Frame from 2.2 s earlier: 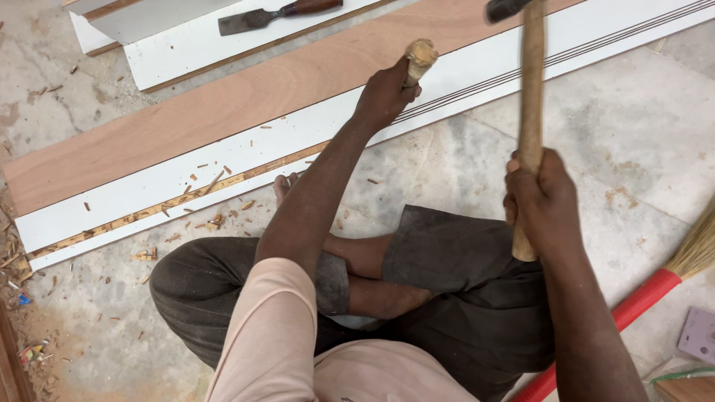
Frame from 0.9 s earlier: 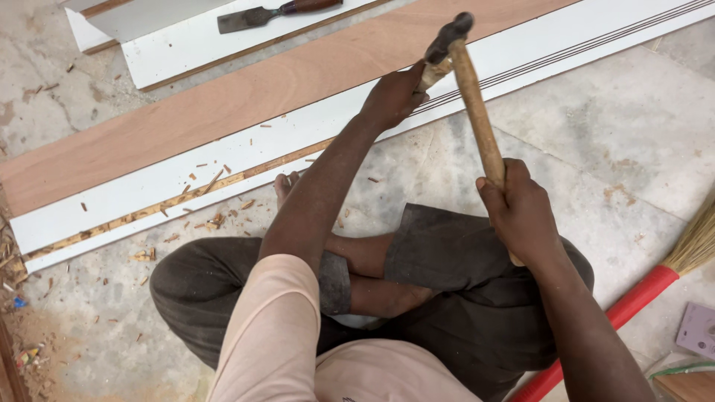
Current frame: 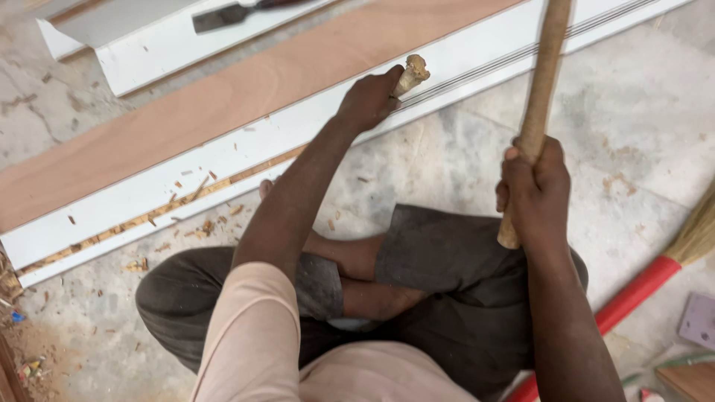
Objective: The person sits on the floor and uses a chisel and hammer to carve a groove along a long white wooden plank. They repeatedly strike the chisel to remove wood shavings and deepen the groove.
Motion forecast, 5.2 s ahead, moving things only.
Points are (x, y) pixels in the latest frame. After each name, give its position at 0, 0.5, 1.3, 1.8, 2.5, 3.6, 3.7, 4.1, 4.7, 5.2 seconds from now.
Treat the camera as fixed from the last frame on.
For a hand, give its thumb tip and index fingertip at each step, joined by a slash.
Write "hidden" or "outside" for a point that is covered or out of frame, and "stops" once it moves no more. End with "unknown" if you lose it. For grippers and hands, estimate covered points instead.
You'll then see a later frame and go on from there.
ball-peen hammer with wooden handle: (541, 95) (524, 103) (518, 103) (523, 101) (489, 107) (488, 110) (479, 109) (475, 109) (473, 109) (473, 103)
chisel with pale battered wooden handle: (408, 79) (407, 58) (420, 69) (394, 61) (406, 66) (396, 55) (395, 58) (388, 55) (388, 58) (391, 60)
left hand: (400, 103)/(400, 74) (410, 81)/(403, 45) (417, 90)/(414, 53) (396, 87)/(390, 53) (403, 87)/(399, 55) (404, 73)/(397, 60) (404, 73)/(397, 58) (400, 72)/(391, 62) (400, 74)/(392, 65) (402, 77)/(394, 68)
right hand: (510, 151)/(511, 153) (499, 151)/(498, 155) (486, 164)/(488, 166) (494, 154)/(495, 156) (469, 161)/(470, 163) (470, 159)/(470, 162) (464, 158)/(465, 161) (460, 158)/(464, 160) (458, 158)/(463, 159) (465, 168)/(477, 159)

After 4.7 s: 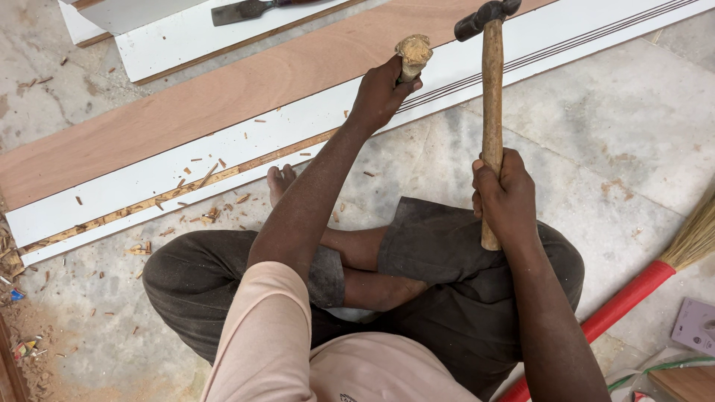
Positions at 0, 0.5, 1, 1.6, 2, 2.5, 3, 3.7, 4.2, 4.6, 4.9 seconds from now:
ball-peen hammer with wooden handle: (493, 115) (495, 109) (639, 249) (610, 100) (545, 113) (538, 107) (509, 119) (532, 118) (572, 101) (561, 112) (531, 120)
chisel with pale battered wooden handle: (410, 66) (413, 68) (418, 72) (410, 74) (404, 76) (400, 81) (414, 81) (448, 75) (456, 75) (417, 68) (420, 66)
left hand: (421, 82)/(413, 73) (422, 84)/(414, 76) (425, 88)/(416, 79) (422, 88)/(413, 79) (417, 88)/(408, 83) (416, 91)/(407, 88) (422, 96)/(408, 89) (437, 96)/(439, 74) (444, 97)/(447, 72) (417, 90)/(415, 62) (423, 84)/(418, 58)
right hand: (476, 160)/(480, 163) (484, 169)/(495, 162) (637, 194)/(651, 181) (562, 164)/(575, 157) (520, 179)/(527, 170) (513, 177)/(523, 167) (501, 179)/(513, 175) (522, 162)/(522, 167) (528, 157)/(530, 162) (533, 156)/(530, 158) (511, 165)/(509, 169)

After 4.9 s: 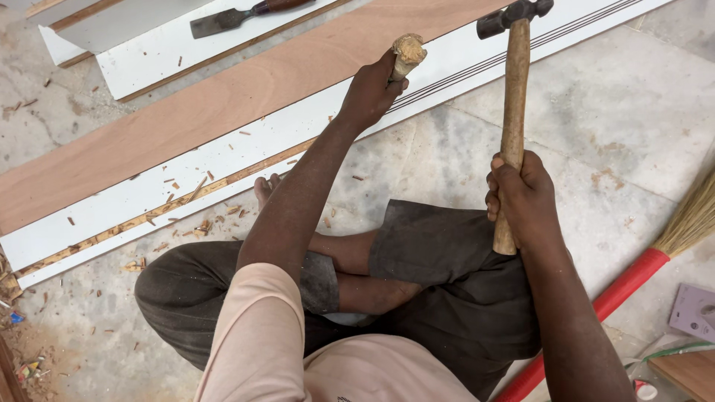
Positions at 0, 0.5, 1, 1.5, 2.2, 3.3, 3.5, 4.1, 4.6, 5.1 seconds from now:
ball-peen hammer with wooden handle: (514, 114) (544, 136) (548, 220) (542, 127) (517, 121) (508, 121) (497, 117) (585, 247) (549, 95) (490, 130)
chisel with pale battered wooden handle: (403, 64) (350, 135) (355, 134) (316, 145) (391, 70) (382, 74) (385, 77) (388, 79) (380, 72) (369, 82)
long white grooved plank: (316, 125) (311, 129) (300, 130) (269, 147) (297, 135) stops
left hand: (407, 81)/(402, 56) (370, 145)/(368, 116) (364, 131)/(364, 127) (330, 148)/(328, 137) (396, 87)/(389, 57) (391, 88)/(386, 75) (390, 89)/(387, 76) (391, 91)/(388, 76) (386, 85)/(383, 66) (380, 93)/(373, 84)
right hand: (496, 160)/(495, 164) (526, 169)/(528, 174) (515, 178)/(520, 183) (526, 170)/(525, 176) (505, 164)/(506, 169) (498, 166)/(501, 168) (485, 175)/(493, 170) (581, 217)/(602, 193) (518, 176)/(531, 167) (476, 191)/(479, 189)

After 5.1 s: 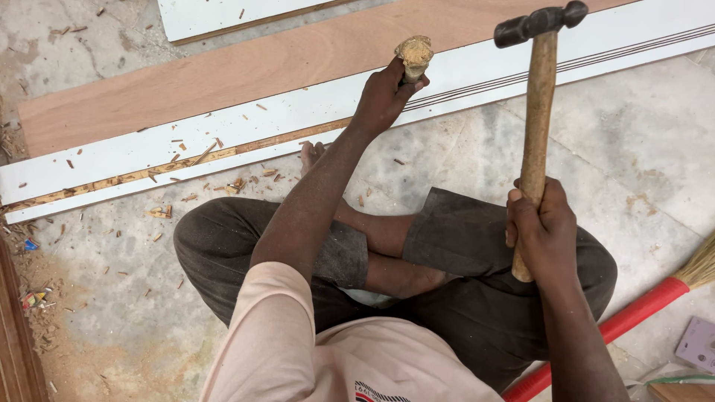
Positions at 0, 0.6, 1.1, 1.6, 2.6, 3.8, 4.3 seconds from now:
ball-peen hammer with wooden handle: (537, 132) (534, 124) (517, 130) (557, 120) (579, 118) (541, 116) (538, 117)
chisel with pale battered wooden handle: (412, 68) (416, 75) (416, 75) (457, 66) (442, 50) (440, 52) (459, 54)
left hand: (422, 81)/(415, 72) (425, 85)/(417, 77) (426, 87)/(414, 75) (449, 85)/(453, 56) (446, 65)/(439, 41) (444, 68)/(441, 42) (455, 74)/(454, 39)
right hand: (514, 191)/(516, 189) (512, 191)/(518, 185) (511, 186)/(523, 184) (532, 166)/(532, 169) (547, 158)/(541, 162) (518, 166)/(517, 167) (516, 168)/(513, 170)

